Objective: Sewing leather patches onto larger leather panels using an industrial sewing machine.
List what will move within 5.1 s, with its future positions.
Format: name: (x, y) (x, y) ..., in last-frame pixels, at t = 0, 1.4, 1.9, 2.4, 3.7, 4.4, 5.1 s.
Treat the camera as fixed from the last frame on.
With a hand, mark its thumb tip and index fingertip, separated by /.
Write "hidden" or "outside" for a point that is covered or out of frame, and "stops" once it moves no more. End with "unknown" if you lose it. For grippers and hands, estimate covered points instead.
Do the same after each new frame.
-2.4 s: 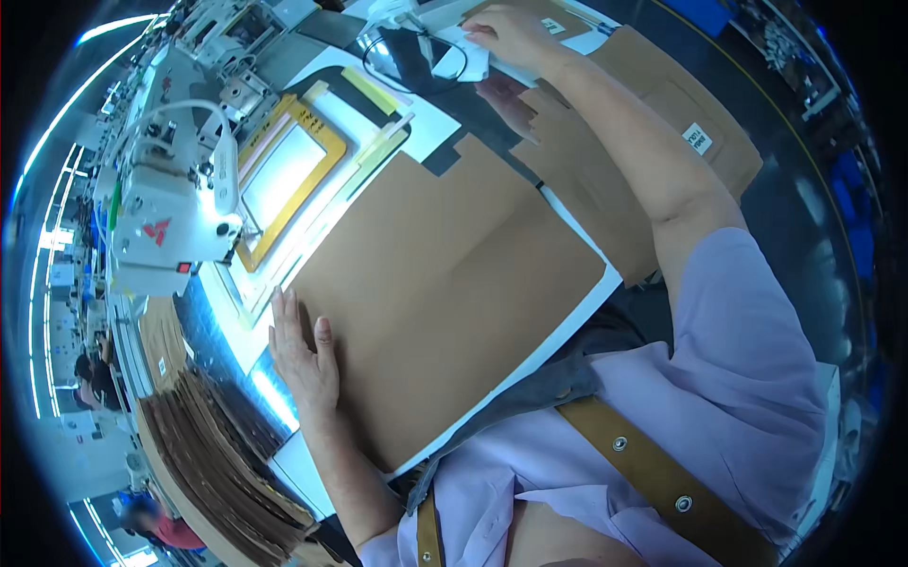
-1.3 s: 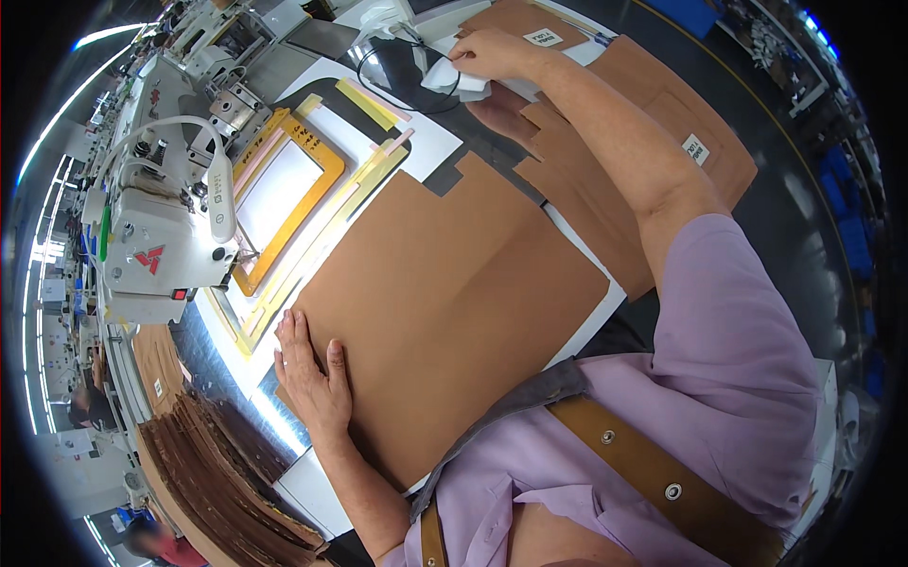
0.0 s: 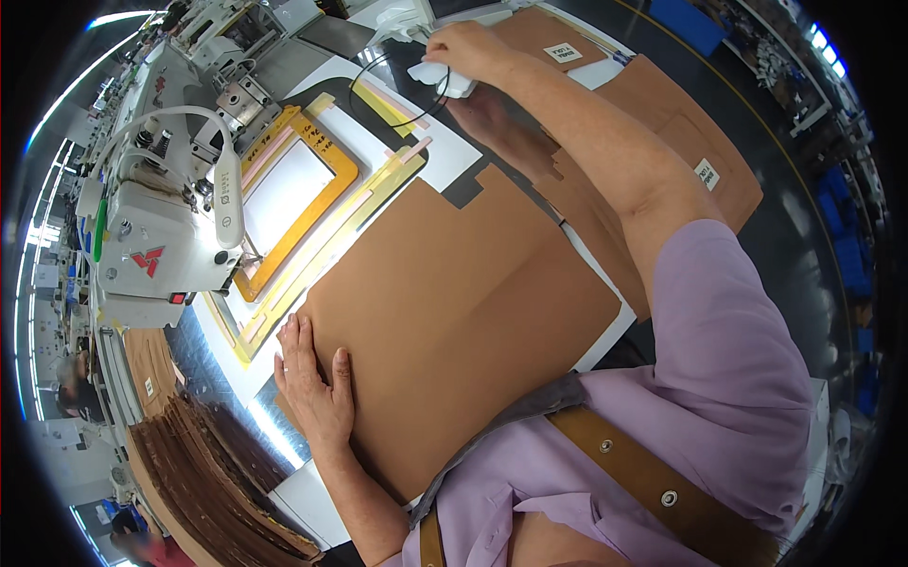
large brown leather panel: (451, 323) (450, 347) (450, 347) (450, 347) (450, 347) (432, 341) (397, 292)
small white backing piece: (437, 75) (333, 256) (320, 255) (320, 239) hidden hidden hidden
left hand: (342, 349)/(302, 319) (292, 277)/(286, 273) (368, 282)/(304, 251) (350, 282)/(296, 253) (313, 279)/(267, 258) (299, 350)/(277, 350) (244, 290)/(241, 290)
right hand: (426, 53)/(431, 48) (365, 246)/(345, 224) (344, 284)/(323, 231) (353, 259)/(339, 202) (349, 238)/(347, 172) (411, 223)/(411, 192) (361, 151)/(382, 148)

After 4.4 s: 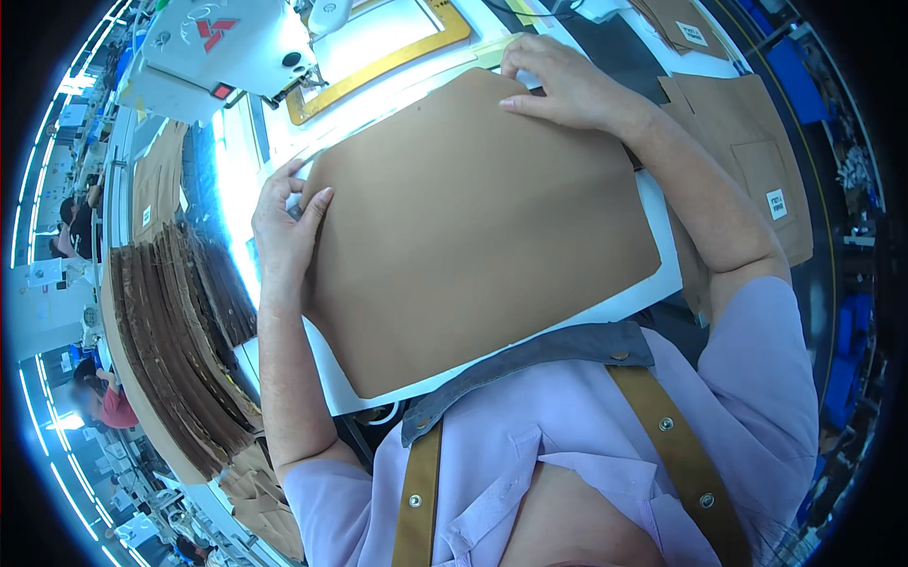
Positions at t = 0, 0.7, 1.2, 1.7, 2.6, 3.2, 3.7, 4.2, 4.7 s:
large brown leather panel: (475, 227) (454, 171) (409, 44) (385, 44) (367, 50) (389, 42) (389, 39) (389, 45) (372, 55)
left hand: (328, 193)/(303, 188) (287, 126)/(283, 126) (283, 76)/(271, 65) (294, 171)/(265, 139) (323, 182)/(277, 154) (303, 190)/(272, 160) (303, 185)/(273, 159) (298, 185)/(270, 166) (277, 184)/(263, 178)
right hand: (502, 103)/(511, 77) (469, 26)/(491, 32) outside (511, 40)/(511, 10) (540, 57)/(532, 25) (528, 71)/(533, 31) (538, 67)/(542, 38) (536, 63)/(536, 41) (624, 14)/(640, 13)

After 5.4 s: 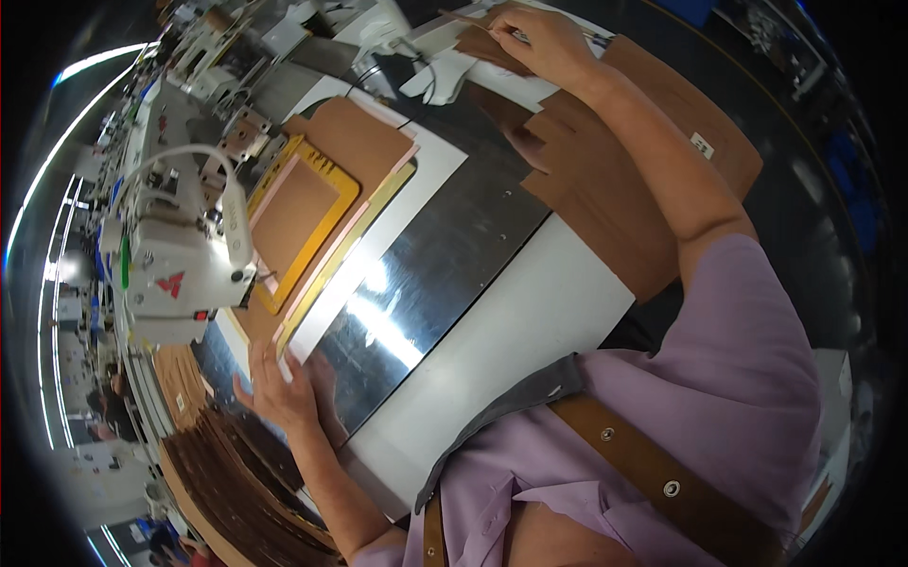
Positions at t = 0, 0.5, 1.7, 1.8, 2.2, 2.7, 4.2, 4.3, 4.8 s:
large brown leather panel: (302, 220) (326, 257) stops
brown patch with white logo label: (499, 47) (409, 320) (338, 226) (327, 226) (316, 221) (311, 216) (288, 265) (290, 263) (295, 258)
left hand: (289, 350)/(274, 340) (350, 287)/(340, 271) (237, 286)/(234, 283) (235, 271)/(232, 267) (257, 235)/(253, 230) (251, 235)/(246, 231) (253, 293)/(244, 287) (256, 291)/(247, 284) (312, 290)/(286, 272)
right hand: (498, 43)/(499, 39) (375, 287)/(361, 267) (287, 207)/(294, 201) (273, 208)/(280, 201) (278, 196)/(283, 191) (308, 156)/(312, 146) (262, 244)/(255, 227) (266, 243)/(257, 224) (271, 245)/(259, 222)

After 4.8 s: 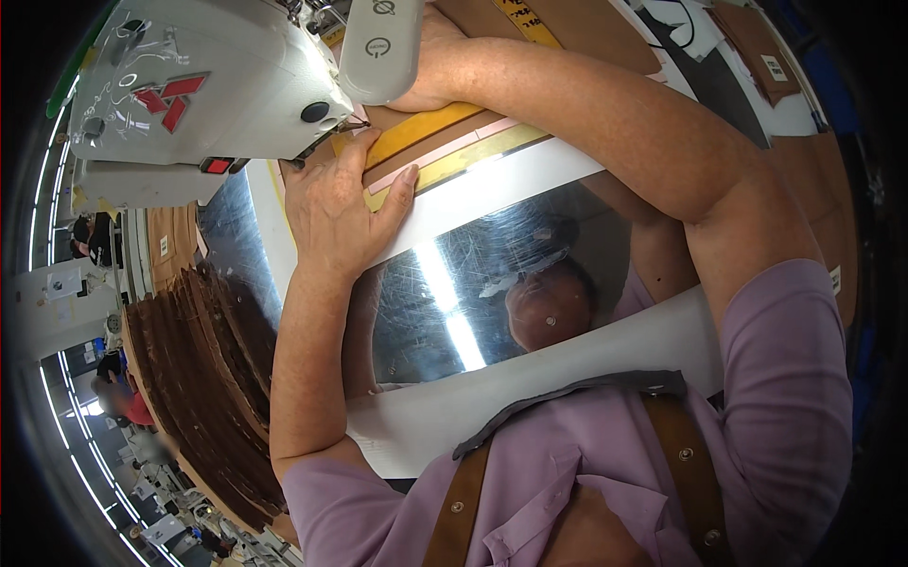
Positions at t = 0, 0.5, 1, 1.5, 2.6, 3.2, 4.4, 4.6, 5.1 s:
large brown leather panel: (440, 135) (454, 129) (456, 127) (457, 125) (468, 118) (472, 146) (500, 237) (502, 243) (493, 251)
brown patch with white logo label: (386, 118) (397, 110) (407, 97) (417, 85) (424, 77) (443, 91) (460, 165) (459, 169) (460, 145)
left hand: (410, 175)/(378, 133) (403, 166)/(376, 133) (417, 173)/(388, 130) (441, 167)/(386, 111) (438, 159)/(394, 116) (453, 202)/(402, 150) (468, 297)/(423, 239) (451, 246)/(419, 203) (438, 178)/(405, 136)
right hand: (361, 89)/(351, 53) (366, 99)/(353, 53) (384, 107)/(360, 55) (382, 116)/(368, 78) (375, 73)/(373, 51) (373, 86)/(371, 66) (424, 168)/(400, 129) (436, 175)/(414, 130) (488, 176)/(484, 102)

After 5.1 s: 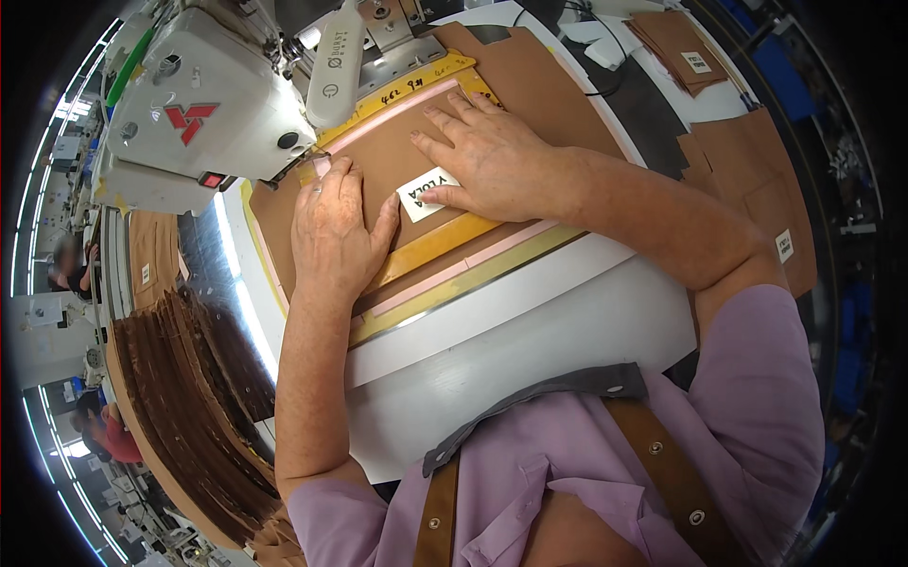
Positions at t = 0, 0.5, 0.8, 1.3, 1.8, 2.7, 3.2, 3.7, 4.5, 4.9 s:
large brown leather panel: (440, 262) (435, 265) (433, 264) (425, 267) (408, 277) (364, 300) (352, 310) (361, 304) (352, 313) (350, 311)
brown patch with white logo label: (404, 170) (403, 169) (406, 170) (395, 175) (372, 191) (325, 224) (321, 237) (312, 234) (305, 243) (307, 242)
left hand: (387, 199)/(359, 165) (394, 195)/(368, 156) (395, 196)/(371, 154) (384, 203)/(360, 161) (359, 221)/(330, 181) (342, 231)/(298, 189) (353, 223)/(332, 179) (354, 217)/(341, 171) (358, 220)/(344, 184) (357, 218)/(345, 184)
right hand: (428, 194)/(423, 133) (428, 194)/(419, 134) (429, 195)/(417, 132) (423, 196)/(415, 128) (407, 201)/(400, 130) (369, 225)/(360, 159) (363, 229)/(354, 181) (394, 260)/(380, 235) (401, 282)/(390, 256) (408, 279)/(397, 253)

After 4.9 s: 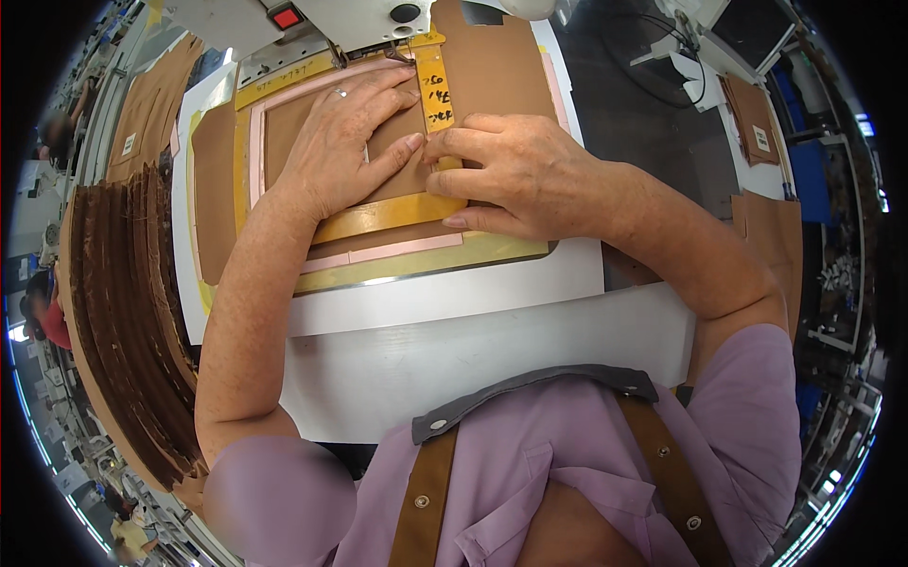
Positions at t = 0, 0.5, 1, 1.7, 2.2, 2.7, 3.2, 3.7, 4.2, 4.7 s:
large brown leather panel: (369, 238) (363, 219) (379, 166) (345, 77) (351, 51) (350, 53) (449, 26) (487, 35) (576, 228) (635, 236)
brown patch with white logo label: (355, 142) (357, 133) (356, 98) (356, 58) (337, 57) (337, 57) (449, 29) (493, 34) (606, 256) (666, 271)
left hand: (412, 138)/(410, 98) (404, 145)/(407, 107) (398, 121)/(402, 91) (384, 102)/(383, 77) (340, 125)/(332, 91) (221, 145)/(202, 136) (297, 108)/(265, 87) (314, 108)/(301, 124) (463, 374)/(405, 309) (463, 317)/(467, 309)
right hand: (453, 223)/(452, 191) (440, 199)/(441, 171) (431, 173)/(423, 129) (431, 114)/(439, 74) (433, 103)/(434, 57) (483, 71)/(504, 29) (576, 57)/(601, 44) (609, 60)/(615, 69) (690, 206)/(704, 171) (757, 179)/(757, 164)

